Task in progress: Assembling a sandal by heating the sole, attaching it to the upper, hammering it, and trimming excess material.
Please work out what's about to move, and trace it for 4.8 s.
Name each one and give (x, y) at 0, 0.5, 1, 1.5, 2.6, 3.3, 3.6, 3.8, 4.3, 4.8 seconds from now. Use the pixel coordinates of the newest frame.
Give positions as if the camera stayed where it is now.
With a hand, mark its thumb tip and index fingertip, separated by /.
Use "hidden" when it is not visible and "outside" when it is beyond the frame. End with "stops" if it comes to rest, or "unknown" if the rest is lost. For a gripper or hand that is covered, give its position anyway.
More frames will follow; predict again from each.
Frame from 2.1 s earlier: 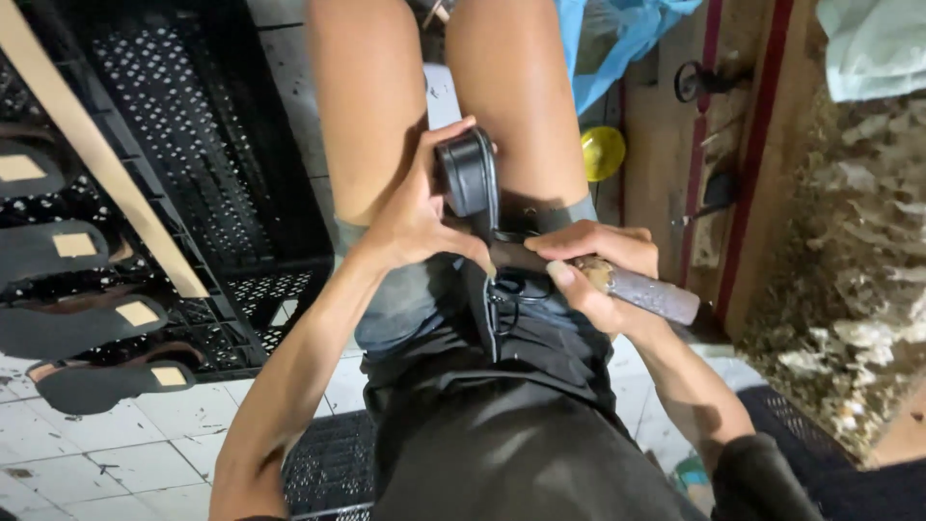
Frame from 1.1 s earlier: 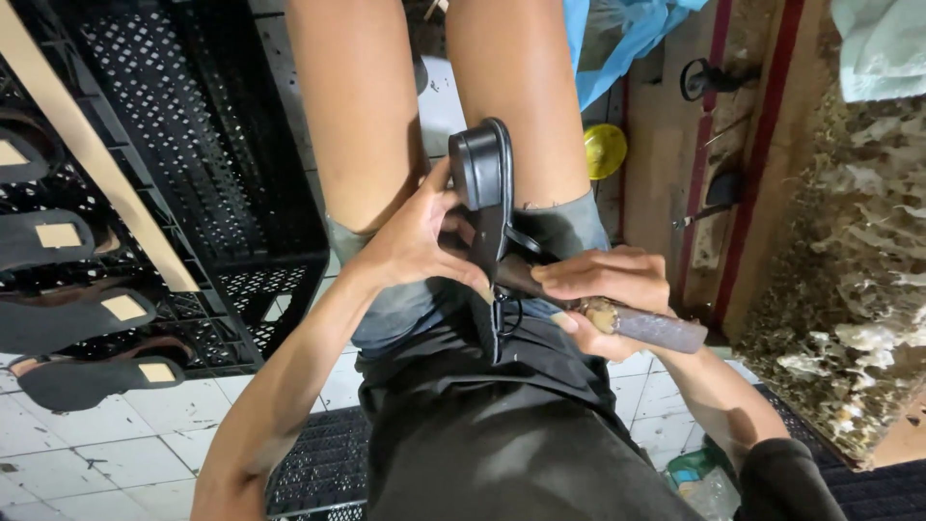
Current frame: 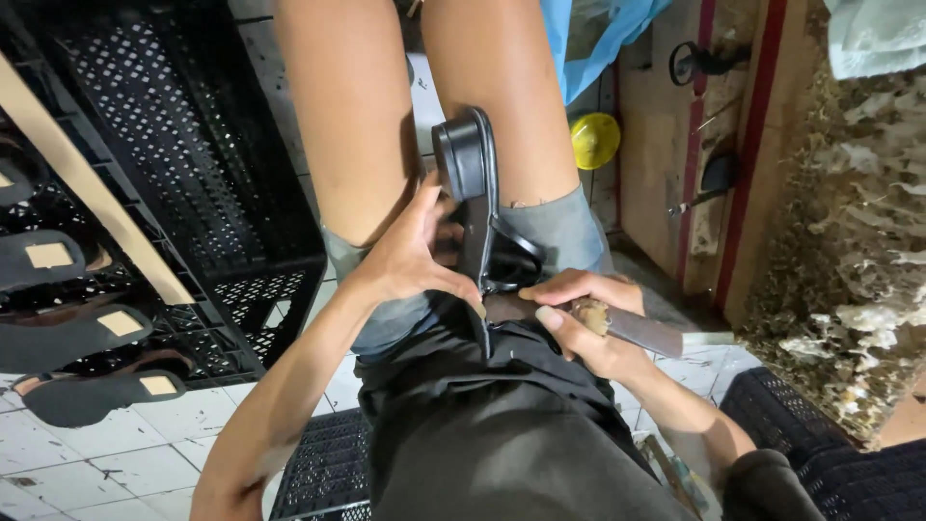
black strappy heeled sandal: (482, 232) (487, 227) (483, 227) (453, 237) (434, 232) (463, 249) (464, 244) (463, 238) (464, 231) (474, 235)
cobbler's hammer with black handle: (589, 317) (592, 312) (578, 313) (600, 320) (523, 272) (593, 254) (596, 245) (599, 239) (588, 208) (619, 209)
left hand: (484, 302)/(458, 151) (488, 298)/(465, 147) (483, 295)/(474, 150) (468, 276)/(457, 164) (467, 247)/(367, 109) (480, 267)/(460, 148) (482, 252)/(464, 141) (482, 250)/(464, 135) (487, 230)/(467, 118) (481, 221)/(439, 111)
right hand: (544, 309)/(537, 300) (540, 323)/(536, 305) (526, 307)/(527, 294) (537, 331)/(534, 294) (480, 274)/(499, 264) (538, 252)/(540, 235) (539, 248)/(540, 235) (546, 234)/(544, 224) (529, 220)/(524, 198) (585, 202)/(569, 194)

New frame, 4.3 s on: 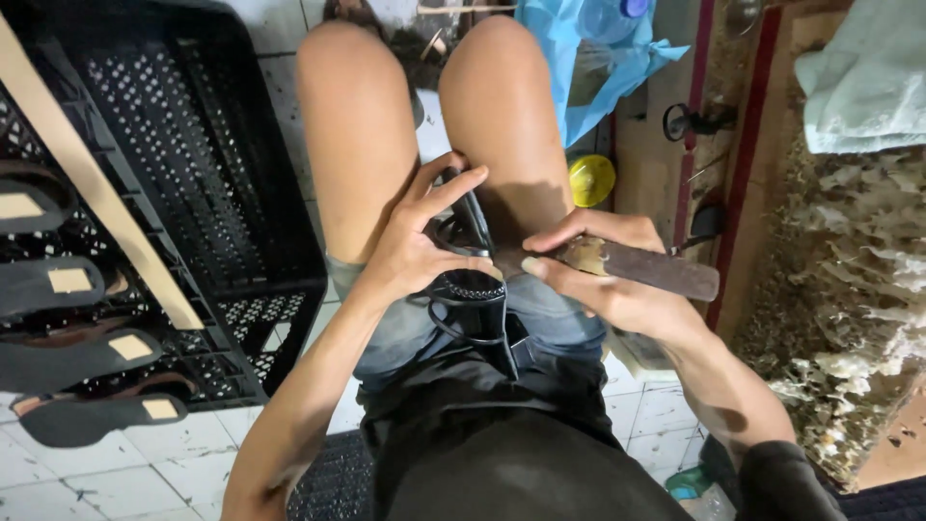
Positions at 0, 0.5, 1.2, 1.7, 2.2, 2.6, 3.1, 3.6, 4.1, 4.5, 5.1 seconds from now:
black strappy heeled sandal: (475, 272) (483, 275) (479, 276) (481, 273) (507, 314) (505, 315) (525, 272) (539, 294) (514, 237) (517, 219) (459, 142)
cobbler's hammer with black handle: (590, 258) (618, 258) (617, 238) (601, 216) outside outside outside stops
left hand: (495, 271)/(481, 171) (490, 263)/(455, 161) (486, 273)/(459, 172) (483, 240)/(465, 177) (492, 268)/(491, 233) (508, 300)/(495, 241) (507, 254)/(520, 212) (526, 282)/(544, 236) (504, 219)/(528, 202) (500, 199)/(519, 187) (488, 172)/(460, 141)
right hand: (537, 267)/(533, 248) (588, 253)/(572, 243) (558, 231)/(553, 216) (548, 208)/(537, 192) outside outside (523, 244)/(522, 222) (578, 279)/(549, 246) (602, 245)/(601, 214) (563, 221)/(555, 201) (516, 211)/(522, 212)

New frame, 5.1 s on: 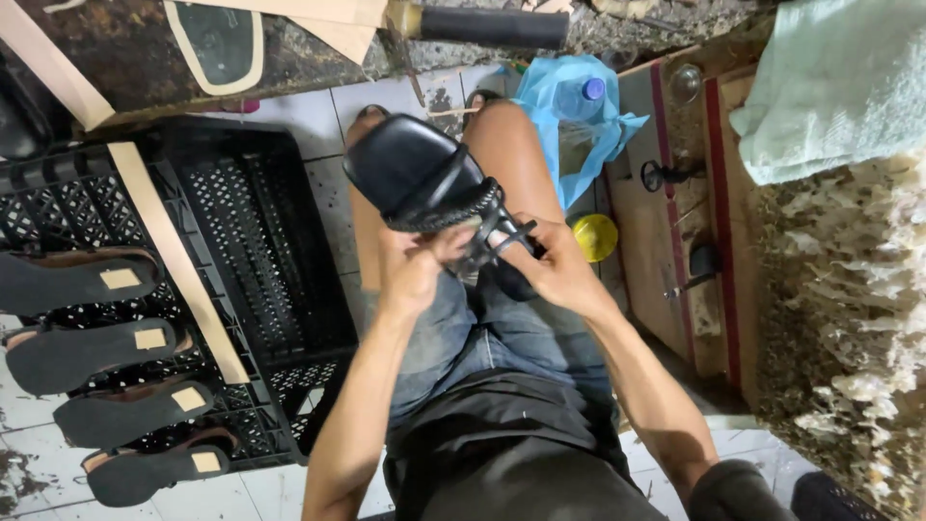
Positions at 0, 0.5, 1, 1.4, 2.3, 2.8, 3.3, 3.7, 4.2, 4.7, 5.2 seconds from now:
black strappy heeled sandal: (449, 200) (448, 248) (428, 228) (476, 246) (492, 235) (489, 229) (487, 235) (491, 256) (386, 208) (415, 206) (411, 232)
left hand: (475, 222)/(452, 201) (402, 271)/(413, 247) (426, 262)/(389, 227) (461, 263)/(450, 237) (486, 252)/(476, 240) (478, 247)/(467, 232) (476, 257)/(471, 258) (474, 251)/(465, 275) (344, 209)/(372, 185) (457, 280)/(382, 197) (467, 298)/(396, 214)
right hand: (495, 246)/(501, 248) (511, 237)/(489, 222) (465, 271)/(473, 242) (507, 288)/(513, 264) (504, 245)/(514, 267) (486, 269)/(503, 266) (491, 250)/(508, 235) (513, 230)/(514, 257) (509, 309)/(485, 266) (503, 356)/(499, 283) (495, 364)/(494, 282)

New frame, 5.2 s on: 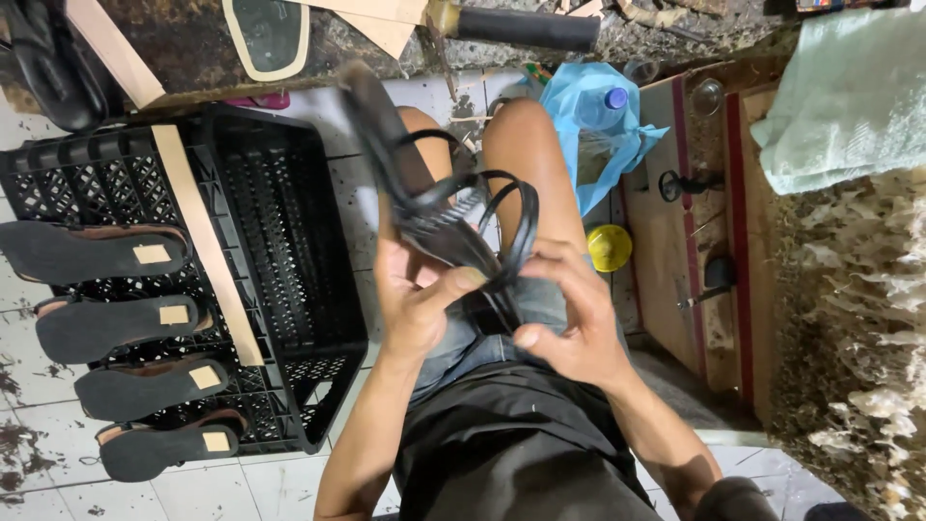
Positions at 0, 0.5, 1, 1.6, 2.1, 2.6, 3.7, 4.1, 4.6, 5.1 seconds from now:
black strappy heeled sandal: (441, 210) (487, 215) (458, 273) (473, 274) (476, 219) (472, 213) (252, 154) (144, 68) (134, 66) (328, 138)
black strappy heeled sandal: (58, 61) (58, 61) (58, 61) (58, 61) (58, 61) (58, 61) (58, 61) outside outside (29, 257)
left hand: (491, 276)/(427, 193) (509, 270)/(449, 189) (308, 316)/(313, 230) (402, 294)/(385, 261) (445, 210)/(427, 216) (440, 192)/(425, 201) (312, 198)/(298, 186) (76, 78)/(13, 72) (12, 152)/(38, 131) (261, 305)/(278, 249)
right hand: (516, 340)/(517, 264) (542, 267)/(529, 264) (524, 291)/(529, 271) (539, 266)/(548, 247) (524, 227)/(545, 223) (517, 220)/(550, 218) (328, 266)/(328, 167) (226, 184)/(227, 101) (237, 200)/(240, 118) (394, 331)/(405, 241)

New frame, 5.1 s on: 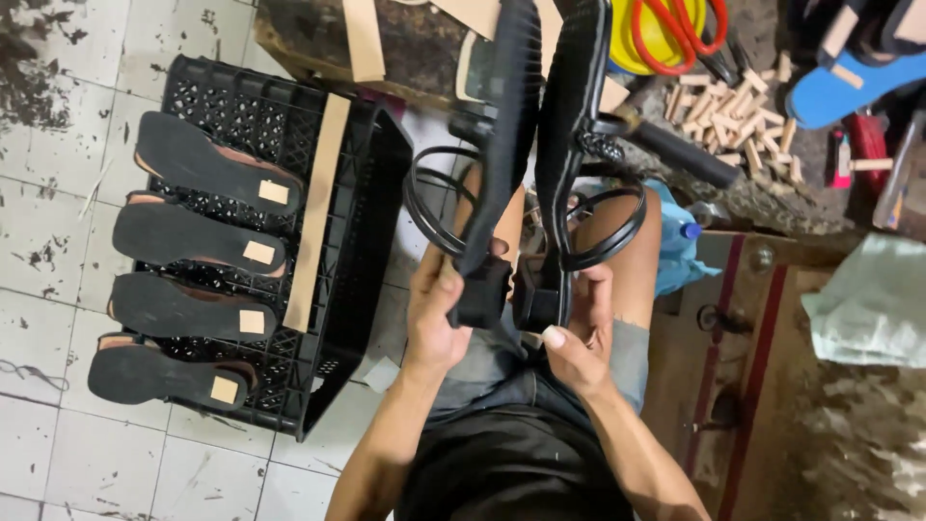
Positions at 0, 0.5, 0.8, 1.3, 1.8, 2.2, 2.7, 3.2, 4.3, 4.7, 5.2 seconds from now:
black strappy heeled sandal: (564, 166) (618, 232) (609, 239) (599, 359) (576, 345) (563, 348) (541, 313) (442, 159) (287, 19) (302, 10) (313, 19)
black strappy heeled sandal: (489, 159) (560, 216) (506, 218) (457, 162) (559, 225) (577, 233) (535, 188) (431, 16) outside outside outside
short beige strip: (363, 36) (363, 36) (363, 36) (363, 36) (363, 36) (363, 36) (363, 36) (363, 36) outside outside (426, 2)
left hand: (453, 269)/(473, 231) (511, 311)/(510, 286) (526, 315)/(531, 274) (477, 272)/(485, 227) (591, 362)/(559, 267) (598, 332)/(565, 285) (568, 285)/(542, 266) (466, 118)/(439, 96) outside outside (499, 80)/(507, 65)
right hand: (542, 336)/(576, 267) (570, 377)/(618, 303) (587, 378)/(638, 327) (608, 359)/(694, 327) (585, 307)/(657, 276) (582, 296)/(656, 264) (582, 279)/(579, 258) (536, 219)/(535, 195) (372, 33)/outside (393, 3)/outside (489, 103)/(490, 77)

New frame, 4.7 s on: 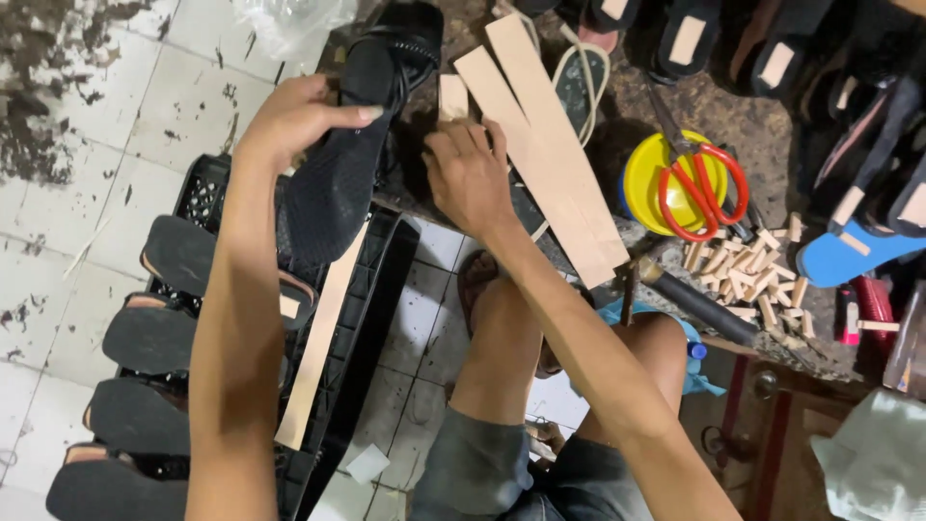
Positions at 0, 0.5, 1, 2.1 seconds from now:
black strappy heeled sandal: (398, 51) (395, 71) stops
short beige strip: (454, 123) (459, 148) stops
black sandal with beige heel patch: (912, 188) (912, 188) (912, 188) outside
left hand: (379, 121)/(367, 103) (538, 262)/(545, 242) (697, 332)/(673, 340) outside
right hand: (430, 156)/(430, 146) (524, 275)/(528, 254) (848, 281)/(891, 266) outside

